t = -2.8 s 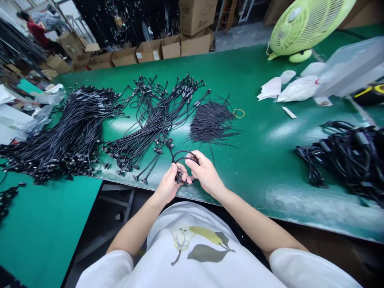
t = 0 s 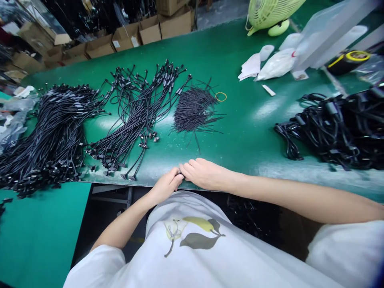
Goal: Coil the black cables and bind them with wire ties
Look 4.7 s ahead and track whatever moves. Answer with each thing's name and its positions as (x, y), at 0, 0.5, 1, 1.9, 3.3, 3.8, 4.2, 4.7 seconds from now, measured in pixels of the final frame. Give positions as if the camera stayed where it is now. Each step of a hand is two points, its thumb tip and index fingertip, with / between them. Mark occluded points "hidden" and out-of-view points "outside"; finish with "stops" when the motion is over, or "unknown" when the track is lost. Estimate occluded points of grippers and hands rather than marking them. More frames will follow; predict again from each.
black cable: (179, 174) (186, 167) (172, 150) (182, 157) (178, 179) (171, 155) (171, 165) (171, 172)
black wire tie: hidden hidden (219, 118) hidden hidden (171, 156) (171, 161) (170, 168)
left hand: (183, 173)/(181, 179) (185, 166)/(184, 174) (175, 153)/(176, 160) (175, 164)/(179, 166) (183, 172)/(179, 178) (170, 154)/(173, 155) (171, 160)/(179, 160) (166, 160)/(182, 167)
right hand: (186, 173)/(186, 174) (189, 164)/(192, 164) (227, 115)/(229, 116) (178, 167)/(176, 164) (182, 176)/(187, 177) (171, 154)/(176, 163) (175, 162)/(176, 168) (175, 167)/(178, 173)

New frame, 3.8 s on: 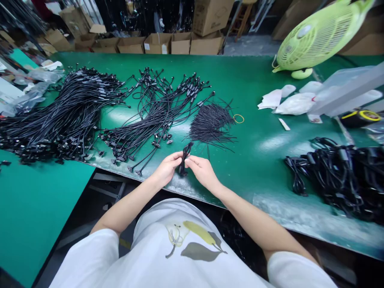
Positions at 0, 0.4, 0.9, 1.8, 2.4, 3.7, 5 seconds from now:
black cable: (185, 160) (183, 169) (182, 176) (189, 171) (196, 173) hidden hidden
black cable: hidden hidden hidden hidden hidden (157, 148) (174, 158)
black wire tie: (184, 161) (184, 165) (182, 172) hidden hidden hidden hidden
left hand: (185, 159)/(187, 160) (184, 164)/(192, 166) (181, 163)/(193, 174) (192, 177)/(193, 179) (197, 168)/(199, 169) (152, 159)/(152, 158) (162, 167)/(170, 173)
right hand: (185, 160)/(186, 169) (188, 167)/(187, 173) (188, 172)/(188, 179) (190, 171)/(195, 168) (198, 176)/(199, 170) unknown

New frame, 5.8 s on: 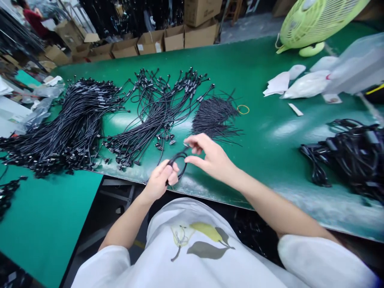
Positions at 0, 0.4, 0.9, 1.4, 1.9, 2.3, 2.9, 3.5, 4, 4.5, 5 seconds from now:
black cable: (178, 165) (186, 161) (195, 165) (197, 172) (200, 173) (197, 181) (194, 176) (194, 171) (196, 176) (201, 184) (202, 180)
left hand: (173, 165)/(178, 171) (178, 162)/(184, 169) (199, 174)/(200, 175) (200, 170)/(204, 179) (199, 175)/(193, 184) (201, 187)/(198, 184) (194, 175)/(199, 166) (192, 174)/(191, 172) (200, 179)/(197, 174) (205, 186)/(203, 192) (202, 182)/(196, 188)
right hand: (183, 160)/(185, 155) (193, 147)/(192, 153) (194, 149)/(197, 149) (193, 145)/(190, 147) (199, 179)/(188, 173) (206, 178)/(209, 182) (208, 172)/(199, 170) (210, 168)/(200, 165) (208, 171)/(205, 171) (207, 183)/(211, 185) (209, 181)/(210, 183)

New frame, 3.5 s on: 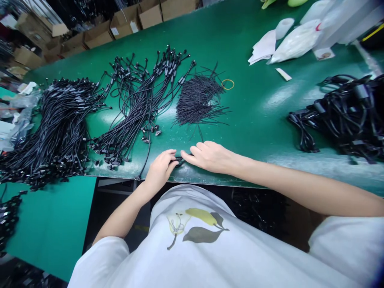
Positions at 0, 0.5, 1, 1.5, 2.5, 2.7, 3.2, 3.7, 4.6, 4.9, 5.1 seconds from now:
black cable: (179, 160) (181, 165) (188, 171) (189, 167) (181, 141) (186, 146) (180, 164) (185, 161) (180, 154) (176, 170) (176, 165)
black wire tie: hidden hidden hidden hidden (216, 121) (188, 151) hidden hidden (182, 159) (176, 166) (177, 167)
left hand: (177, 163)/(177, 162) (184, 167)/(182, 162) (191, 173)/(191, 178) (189, 169)/(184, 176) (182, 143)/(184, 149) (184, 148)/(188, 145) (182, 160)/(184, 165) (186, 163)/(190, 158) (179, 167)/(191, 176) (175, 160)/(188, 156) (182, 169)/(188, 155)
right hand: (193, 155)/(184, 153) (191, 158)/(190, 157) (192, 169)/(198, 170) (195, 167)/(197, 168) (221, 120)/(222, 121) (191, 150)/(189, 152) (182, 166)/(181, 163) (186, 162)/(190, 161) (180, 156)/(185, 164) (177, 169)/(184, 176) (178, 166)/(184, 173)

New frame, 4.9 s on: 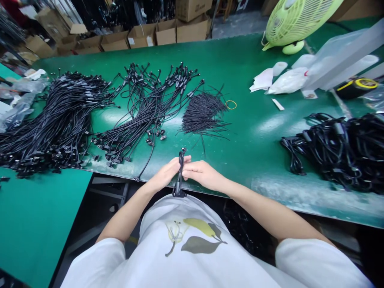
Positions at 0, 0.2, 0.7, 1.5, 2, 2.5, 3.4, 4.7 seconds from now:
black cable: (181, 174) (181, 169) (185, 173) (276, 135) hidden hidden hidden hidden
black cable: (154, 144) (154, 144) (154, 144) (151, 146) (166, 148) (120, 170) (164, 158) (164, 156)
left hand: (181, 164)/(192, 163) (188, 173)/(193, 162) (190, 173)/(193, 180) (154, 167)/(149, 159) (167, 167)/(170, 170) (32, 229)/(59, 221) (145, 162)/(156, 164) (157, 155)/(164, 161)
right hand: (182, 173)/(187, 181) (182, 170)/(187, 179) (186, 173)/(183, 164) (282, 140)/(278, 143) (269, 135)/(273, 118) (156, 141)/(153, 140) (187, 139)/(189, 137) (170, 149)/(171, 146)

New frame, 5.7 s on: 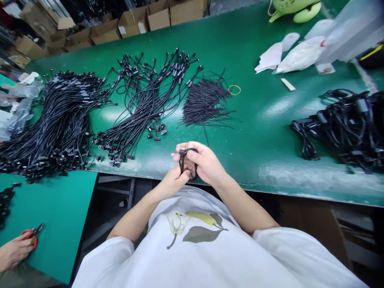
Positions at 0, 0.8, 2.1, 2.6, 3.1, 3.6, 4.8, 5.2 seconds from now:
black cable: (188, 162) (187, 165) (190, 170) (193, 166) (195, 162) (192, 169) (195, 142) (184, 163)
left hand: (194, 172)/(194, 175) (190, 161)/(189, 173) (195, 175)/(195, 173) (197, 170)/(191, 170) (198, 166)/(194, 167) (195, 169)/(190, 178) (189, 148)/(194, 146) (192, 160)/(186, 167)
right hand: (186, 150)/(183, 151) (189, 161)/(183, 156) (199, 169)/(198, 168) (201, 165)/(205, 168) (201, 161)/(204, 165) (197, 170)/(200, 171) (195, 154)/(193, 154) (192, 164)/(193, 162)

